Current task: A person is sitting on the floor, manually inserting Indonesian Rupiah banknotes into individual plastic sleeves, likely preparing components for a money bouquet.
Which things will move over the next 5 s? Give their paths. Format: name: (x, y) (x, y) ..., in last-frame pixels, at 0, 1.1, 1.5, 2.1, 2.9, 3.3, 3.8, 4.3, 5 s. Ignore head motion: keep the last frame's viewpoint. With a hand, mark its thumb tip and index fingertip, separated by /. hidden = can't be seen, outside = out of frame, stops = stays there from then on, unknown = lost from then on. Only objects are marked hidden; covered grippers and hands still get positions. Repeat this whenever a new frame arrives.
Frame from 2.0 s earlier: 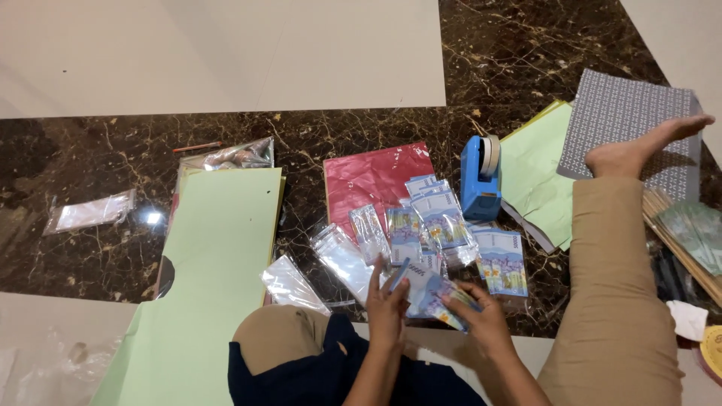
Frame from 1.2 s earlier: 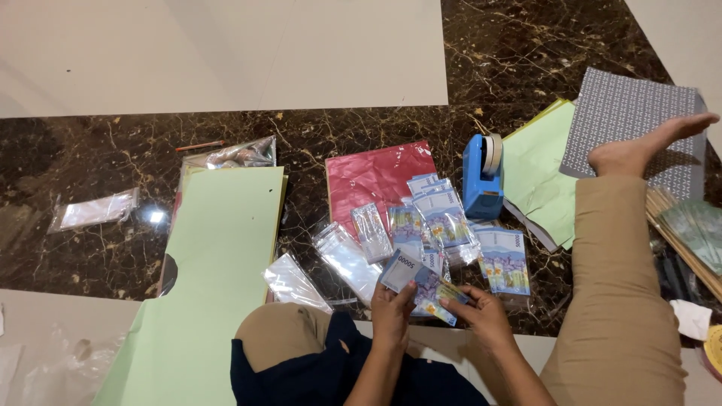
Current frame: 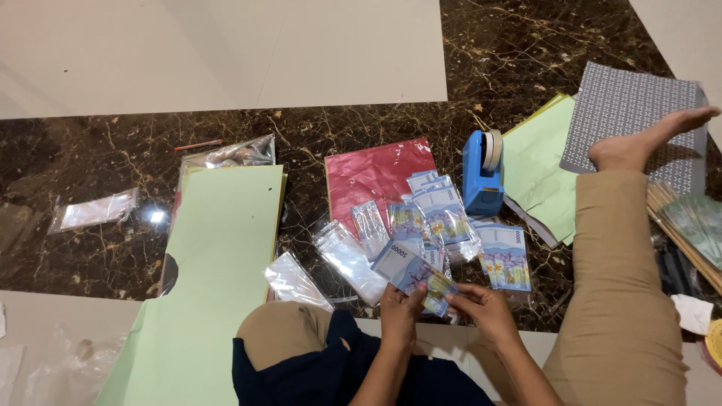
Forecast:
blue banknote in clear sleeve: (415, 277) (446, 227) stops
blue 50,000 rupiah banknote: hidden (416, 285) (414, 287) (451, 293) (470, 284) (463, 298) (445, 310) (442, 315) (437, 279)
clear plastic sleeve: hidden (345, 266) (344, 267) (337, 257) (424, 296) (418, 307) (421, 315) (432, 318) (437, 279)
left hand: (423, 288)/(416, 278) (332, 263)/(316, 275) (326, 274)/(325, 272) (329, 244)/(323, 241) (419, 298)/(416, 291) (419, 310)/(419, 305) (422, 317)/(418, 308) (428, 318)/(427, 309) (410, 274)/(402, 261)
right hand: (450, 300)/(451, 287) (447, 286)/(472, 271) (421, 315)/(436, 304) (483, 299)/(478, 287) (510, 285)/(500, 265) (498, 291)/(488, 272) (472, 299)/(460, 283) (453, 319)/(446, 301) (458, 295)/(458, 284)

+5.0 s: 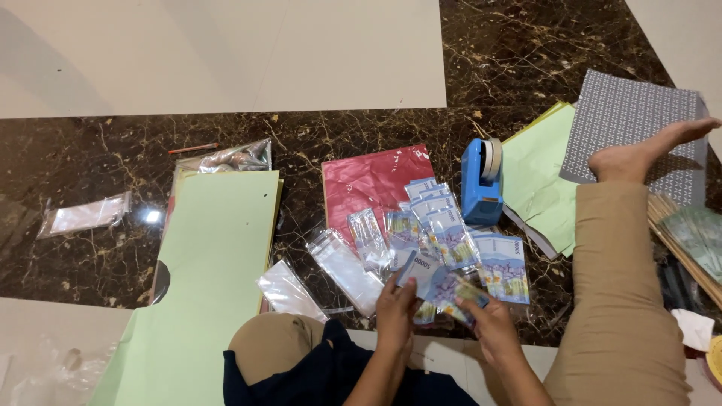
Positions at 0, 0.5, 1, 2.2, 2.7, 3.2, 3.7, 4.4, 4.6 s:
blue 50,000 rupiah banknote: (440, 286) (433, 290) (430, 287) (425, 285) (425, 285) (413, 285) (451, 235) stops
blue 50,000 rupiah banknote: (419, 288) (419, 288) (419, 288) (419, 288) (419, 288) (419, 288) (419, 288) (432, 290) (456, 291)
clear plastic sleeve: (440, 286) (433, 290) (430, 287) (425, 286) (425, 285) (413, 285) (451, 235) stops
left hand: (413, 281)/(405, 267) (406, 281)/(402, 266) (410, 284)/(408, 275) (409, 282)/(416, 282) (418, 287)/(424, 283) (406, 287)/(411, 282) (371, 276)/(360, 275) (344, 289)/(336, 287) (351, 284)/(331, 286)
right hand: (462, 303)/(462, 291) (455, 310)/(456, 292) (454, 308)/(455, 295) (453, 304)/(454, 285) (456, 304)/(459, 291) (466, 295)/(462, 279) (480, 277)/(499, 269) (447, 316)/(448, 315) (476, 314)/(477, 310)

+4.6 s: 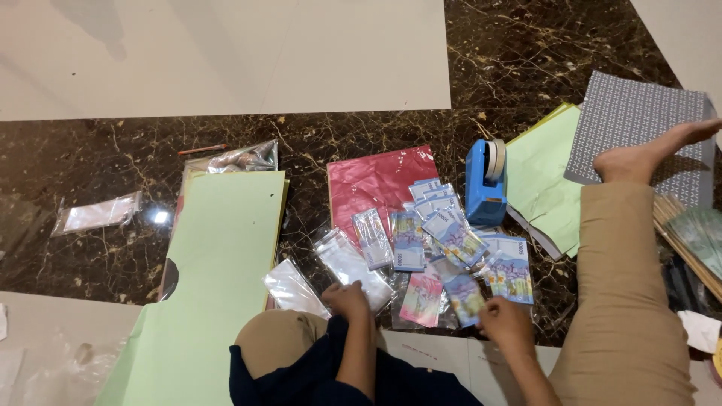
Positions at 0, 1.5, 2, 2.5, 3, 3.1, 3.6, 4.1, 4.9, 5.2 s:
blue 50,000 rupiah banknote: (461, 292) (485, 268) (486, 271) (484, 287) (489, 295) (488, 298) (480, 309) (477, 313) (455, 320) (469, 287)
clear plastic sleeve: (353, 272) (428, 306) (433, 309) (435, 312) (436, 314) (436, 314) (434, 313) (435, 315) (442, 323) (460, 285)
left hand: (356, 284)/(336, 286) (432, 289)/(438, 288) (440, 303)/(436, 301) (441, 312)/(439, 303) (441, 307)/(440, 308) (438, 307)/(434, 307) (437, 308)/(436, 296) (437, 308)/(434, 297) (444, 312)/(448, 307) (441, 290)/(428, 287)
right hand: (482, 315)/(483, 312) (517, 284)/(517, 269) (515, 286)/(517, 270) (519, 297)/(515, 274) (527, 305)/(518, 285) (521, 305)/(517, 288) (510, 306)/(505, 296) (512, 312)/(503, 296) (461, 323)/(458, 305) (483, 295)/(490, 280)

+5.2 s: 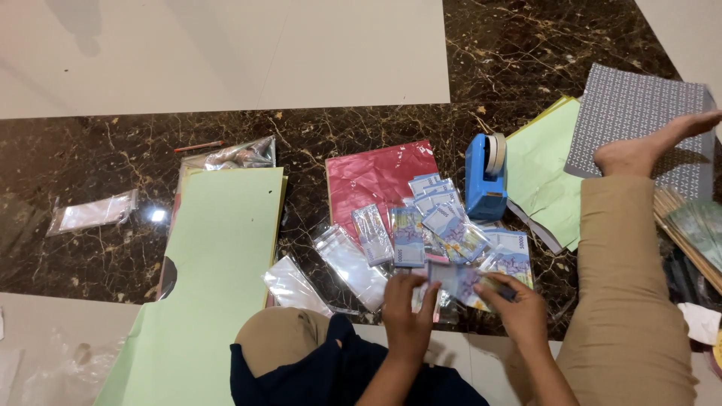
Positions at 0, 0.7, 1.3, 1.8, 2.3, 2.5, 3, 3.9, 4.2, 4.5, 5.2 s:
blue 50,000 rupiah banknote: (466, 284) (440, 294) (434, 295) (432, 293) (424, 292) (424, 289) (423, 287) (418, 286) (418, 286) (419, 286) (448, 253)
clear plastic sleeve: (457, 282) (439, 294) (434, 296) (432, 293) (424, 292) (424, 289) (423, 287) (418, 286) (418, 286) (419, 287) (450, 259)
left hand: (438, 286)/(425, 284) (412, 283)/(407, 273) (413, 285)/(414, 277) (416, 286)/(419, 281) (428, 292)/(420, 280) (427, 291)/(419, 280) (432, 294)/(427, 287) (426, 288)/(428, 286) (431, 291)/(432, 285) (428, 292)/(429, 287) (351, 257)/(359, 252)
right hand: (481, 292)/(487, 276) (451, 305)/(460, 291) (447, 310)/(456, 295) (450, 308)/(451, 300) (446, 307)/(448, 294) (450, 307)/(450, 300) (453, 305)/(454, 300) (456, 303)/(454, 298) (455, 303)/(457, 298) (461, 299)/(456, 298) (470, 282)/(473, 269)

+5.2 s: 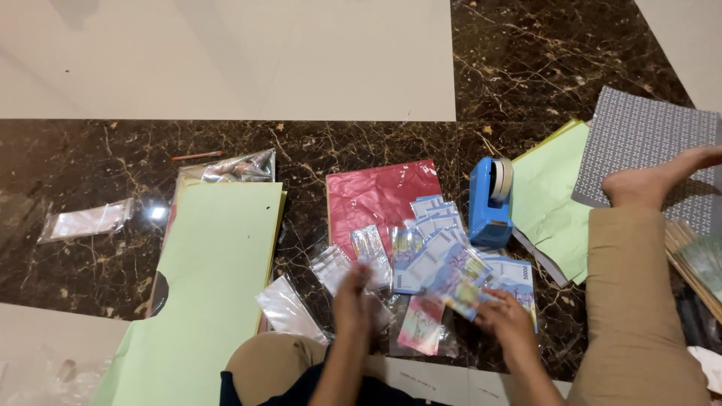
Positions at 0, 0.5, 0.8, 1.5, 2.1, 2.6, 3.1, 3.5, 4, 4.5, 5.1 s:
blue 50,000 rupiah banknote: (458, 281) (463, 251) stops
pink 100,000 rupiah banknote: (422, 324) (422, 324) (426, 307) (471, 319) (477, 291) (467, 315) (476, 327) (465, 335) (458, 337) (456, 339) (472, 298)
clear plastic sleeve: (458, 281) (460, 254) (460, 254) (460, 254) hidden hidden hidden hidden hidden hidden hidden
clear plastic sleeve: hidden (351, 294) (350, 292) (351, 288) (397, 306) (410, 316) (414, 325) (421, 333) (429, 338) (441, 340) (466, 297)
left hand: (353, 273)/(361, 267) (336, 286)/(314, 287) (325, 283)/(318, 284) (352, 272)/(355, 271) (407, 299)/(404, 289) (412, 315)/(412, 303) (412, 324)/(416, 314) (416, 328)/(419, 318) (426, 333)/(426, 321) (431, 332)/(433, 322) (435, 300)/(427, 288)
right hand: (478, 306)/(481, 291) (422, 338)/(443, 331) (433, 340)/(448, 328) (499, 340)/(497, 327) (506, 309)/(510, 290) (496, 324)/(490, 304) (500, 329)/(494, 315) (488, 333)/(479, 319) (480, 334)/(473, 321) (466, 340)/(460, 320) (488, 313)/(492, 299)

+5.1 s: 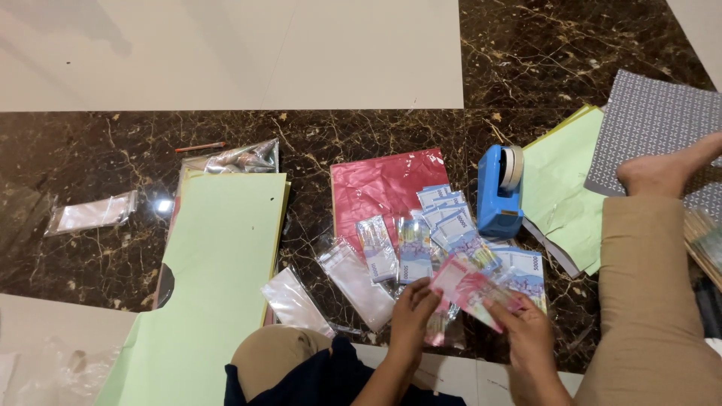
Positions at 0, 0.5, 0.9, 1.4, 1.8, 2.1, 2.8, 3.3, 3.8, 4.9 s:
pink 100,000 rupiah banknote: (475, 293) (444, 297) (437, 293) (433, 291) (432, 288) (431, 287) (436, 288) (439, 290) (436, 289) (462, 243)
clear plastic sleeve: (470, 291) (444, 297) (437, 293) (433, 291) (432, 288) (431, 287) (436, 288) (439, 290) (436, 289) (462, 243)
left hand: (439, 294)/(431, 282) (430, 293)/(431, 294) (430, 296)/(433, 295) (438, 297)/(438, 295) (438, 300)/(438, 298) (435, 299)/(435, 299) (445, 304)/(447, 300) (449, 307)/(452, 306) (447, 307)/(448, 303) (363, 283)/(331, 291)
right hand: (493, 307)/(498, 293) (472, 317)/(473, 296) (469, 316)/(467, 302) (470, 315)/(467, 304) (478, 315)/(474, 302) (475, 315)/(473, 297) (472, 316)/(471, 303) (472, 315)/(471, 303) (471, 316)/(474, 303) (442, 321)/(458, 311)

